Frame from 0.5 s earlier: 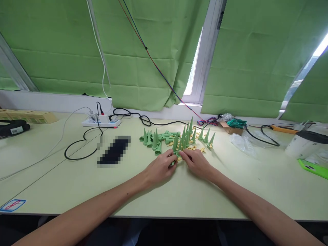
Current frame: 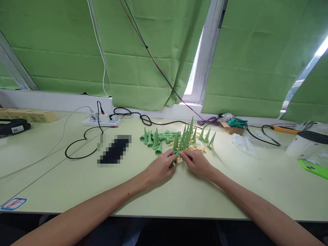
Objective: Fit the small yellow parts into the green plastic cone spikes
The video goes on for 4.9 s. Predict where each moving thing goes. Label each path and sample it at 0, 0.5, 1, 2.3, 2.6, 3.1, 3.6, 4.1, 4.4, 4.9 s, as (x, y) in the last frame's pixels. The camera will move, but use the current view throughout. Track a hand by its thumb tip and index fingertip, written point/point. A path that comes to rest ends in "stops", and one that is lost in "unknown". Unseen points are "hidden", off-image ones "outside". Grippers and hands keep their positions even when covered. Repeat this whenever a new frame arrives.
green plastic cone spike: (175, 161) (175, 161) (175, 161) (175, 160) (177, 160) (178, 159) (188, 160) (203, 138) (201, 141) (200, 140)
left hand: (175, 161)/(175, 166) (175, 162)/(175, 166) (175, 161)/(175, 166) (172, 164)/(178, 166) (172, 164)/(177, 166) (174, 163)/(175, 167) (183, 163)/(181, 159) (179, 161)/(180, 164) (180, 162)/(180, 166) (181, 163)/(181, 168)
right hand: (181, 153)/(191, 161) (181, 153)/(189, 163) (180, 153)/(190, 163) (175, 163)/(175, 162) (174, 162)/(175, 162) (177, 161)/(181, 166) (189, 151)/(195, 160) (204, 133)/(205, 138) (201, 135)/(202, 139) (201, 136)/(201, 137)

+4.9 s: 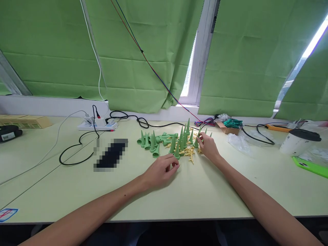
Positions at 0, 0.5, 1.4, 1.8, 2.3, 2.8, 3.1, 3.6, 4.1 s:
left hand: (177, 166)/(178, 170) (177, 165)/(177, 170) (177, 167)/(177, 171) (175, 162)/(176, 166) (171, 159)/(172, 158) (172, 163)/(174, 158) (171, 162)/(173, 158) (172, 161)/(174, 160) (173, 163)/(175, 161)
right hand: (198, 138)/(197, 138) (198, 140)/(197, 140) (191, 149)/(191, 154) (190, 150)/(188, 150) (189, 147)/(187, 147) (184, 155)/(183, 154) (182, 154)/(184, 156) (179, 155)/(184, 154) (181, 153)/(183, 155)

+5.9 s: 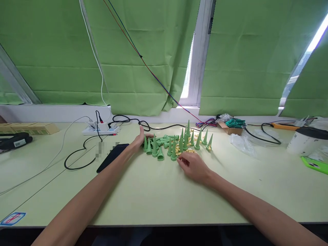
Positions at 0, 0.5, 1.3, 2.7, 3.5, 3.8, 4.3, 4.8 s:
green plastic cone spike: hidden hidden hidden (136, 145) (164, 153) (175, 166) (177, 163) (179, 163)
right hand: (180, 160)/(181, 165) (176, 167)/(171, 164) (176, 165)/(171, 163) (175, 165)/(172, 162) (191, 147)/(190, 149) (192, 151)/(191, 154) (191, 155)/(191, 156) (192, 157)/(191, 157)

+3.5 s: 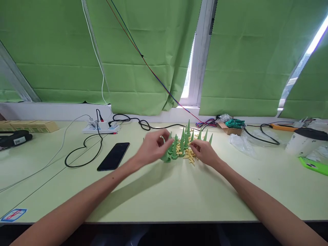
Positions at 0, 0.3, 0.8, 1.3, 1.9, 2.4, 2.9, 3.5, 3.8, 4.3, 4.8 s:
green plastic cone spike: (165, 152) (176, 165) (177, 162) (179, 162) (178, 161) (175, 159) (173, 159) stops
small yellow plastic part: hidden hidden hidden hidden (189, 151) (182, 154) (179, 155) (180, 153) (181, 153) (178, 156) (178, 156)
left hand: (174, 139)/(168, 142) (181, 156)/(176, 161) (182, 166)/(180, 164) (183, 169)/(177, 170) (183, 164)/(174, 168) (180, 156)/(176, 162) (178, 154)/(175, 160) (178, 154)/(176, 157) (176, 152)/(175, 154) stops
right hand: (191, 146)/(190, 149) (192, 150)/(191, 153) (191, 155)/(191, 156) (192, 156)/(191, 157) (191, 151)/(190, 154) (183, 152)/(184, 155) (180, 154)/(183, 157) (182, 152)/(180, 155) (181, 153)/(181, 156) (180, 156)/(180, 159) (179, 156)/(180, 159)

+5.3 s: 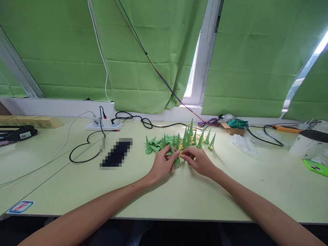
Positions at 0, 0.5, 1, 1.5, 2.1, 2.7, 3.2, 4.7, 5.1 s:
left hand: (180, 151)/(176, 156) (180, 153)/(177, 157) (180, 152)/(176, 157) (180, 152)/(175, 157) (181, 154)/(176, 160) (178, 151)/(173, 156) (179, 152)/(174, 158) (182, 155)/(178, 161) (177, 150)/(177, 148)
right hand: (181, 155)/(182, 158) (182, 155)/(185, 161) (181, 155)/(185, 160) (181, 157)/(181, 161) (182, 157)/(187, 165) (180, 158)/(180, 158) (182, 159)/(183, 162) (182, 156)/(189, 165) (184, 150)/(189, 161)

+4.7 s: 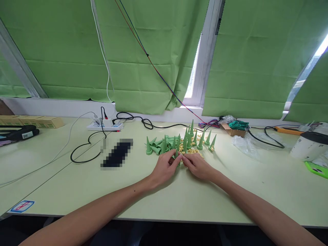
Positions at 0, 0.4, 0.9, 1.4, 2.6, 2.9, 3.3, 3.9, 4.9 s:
left hand: (182, 156)/(179, 162) (177, 151)/(177, 149) (177, 150)/(177, 164) (180, 153)/(177, 164) (180, 161)/(182, 158) (179, 160)/(177, 154) (177, 150)/(176, 160) (183, 155)/(176, 162) (184, 162)/(182, 166)
right hand: (182, 157)/(189, 166) (185, 151)/(190, 162) (186, 149)/(190, 159) (187, 149)/(191, 159) (187, 152)/(194, 162) (187, 152)/(192, 162) (187, 152)/(190, 160) (185, 154)/(189, 161) (184, 155)/(192, 163)

